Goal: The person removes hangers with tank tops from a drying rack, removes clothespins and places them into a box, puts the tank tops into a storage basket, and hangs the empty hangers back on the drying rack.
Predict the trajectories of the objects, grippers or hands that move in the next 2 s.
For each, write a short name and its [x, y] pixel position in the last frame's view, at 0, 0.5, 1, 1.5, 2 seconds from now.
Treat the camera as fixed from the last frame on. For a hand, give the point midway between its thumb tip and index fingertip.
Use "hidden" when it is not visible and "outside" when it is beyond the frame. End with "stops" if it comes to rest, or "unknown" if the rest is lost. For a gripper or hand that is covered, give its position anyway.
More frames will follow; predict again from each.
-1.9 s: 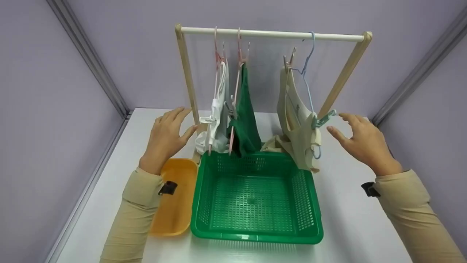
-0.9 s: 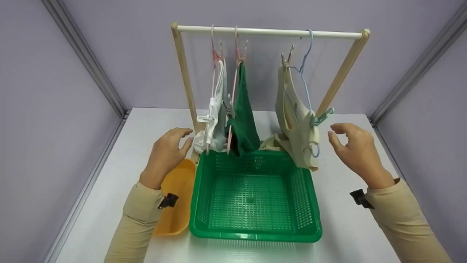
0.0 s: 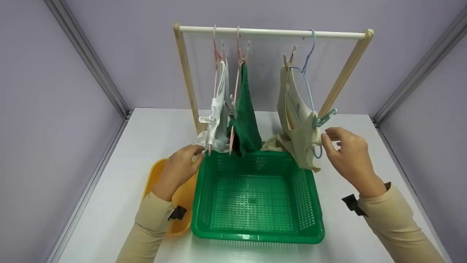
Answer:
teal clothespin: [325, 118] [325, 118] [324, 117] [331, 117] [335, 116]
left hand: [206, 152] [213, 158] [221, 161] [227, 162] [228, 163]

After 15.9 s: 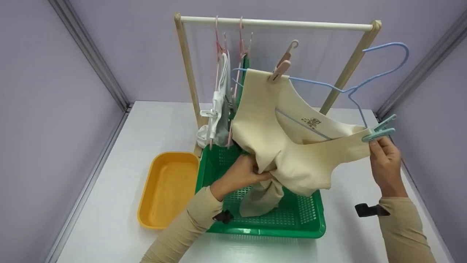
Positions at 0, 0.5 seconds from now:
blue wire hanger: [347, 94] [333, 106]
dusty pink clothespin: [282, 65] [266, 86]
teal clothespin: [380, 131] [370, 135]
left hand: [271, 173] [256, 182]

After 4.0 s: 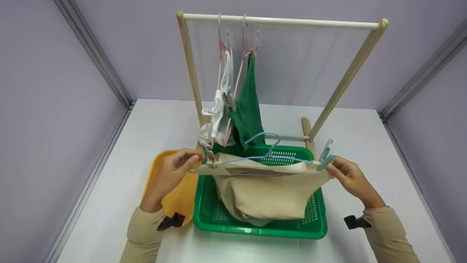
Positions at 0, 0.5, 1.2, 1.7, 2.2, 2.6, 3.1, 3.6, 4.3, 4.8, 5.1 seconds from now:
dusty pink clothespin: [210, 156] [208, 159] [206, 157] [206, 155] [204, 157] [199, 155] [194, 152] [189, 150] [185, 149] [184, 151] [185, 156]
left hand: [202, 157] [209, 158] [209, 157] [209, 156] [206, 158] [200, 156] [196, 152] [193, 150] [189, 149] [189, 150] [191, 155]

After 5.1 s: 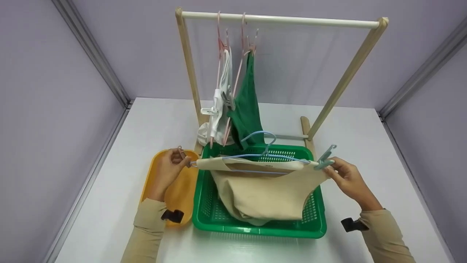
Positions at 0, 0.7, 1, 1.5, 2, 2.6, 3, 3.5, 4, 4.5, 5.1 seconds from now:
beige tank top: [263, 191] [263, 192] [263, 192] [262, 192] [262, 193] [262, 192] [263, 192] [263, 191] [264, 191] [270, 195] [273, 200]
dusty pink clothespin: [184, 156] [185, 164] [183, 171] [184, 178] [183, 182] [184, 184] stops
left hand: [190, 155] [191, 165] [189, 170] [189, 179] [187, 180] [188, 183] [186, 167] [193, 150] [232, 167] [278, 177] [311, 164]

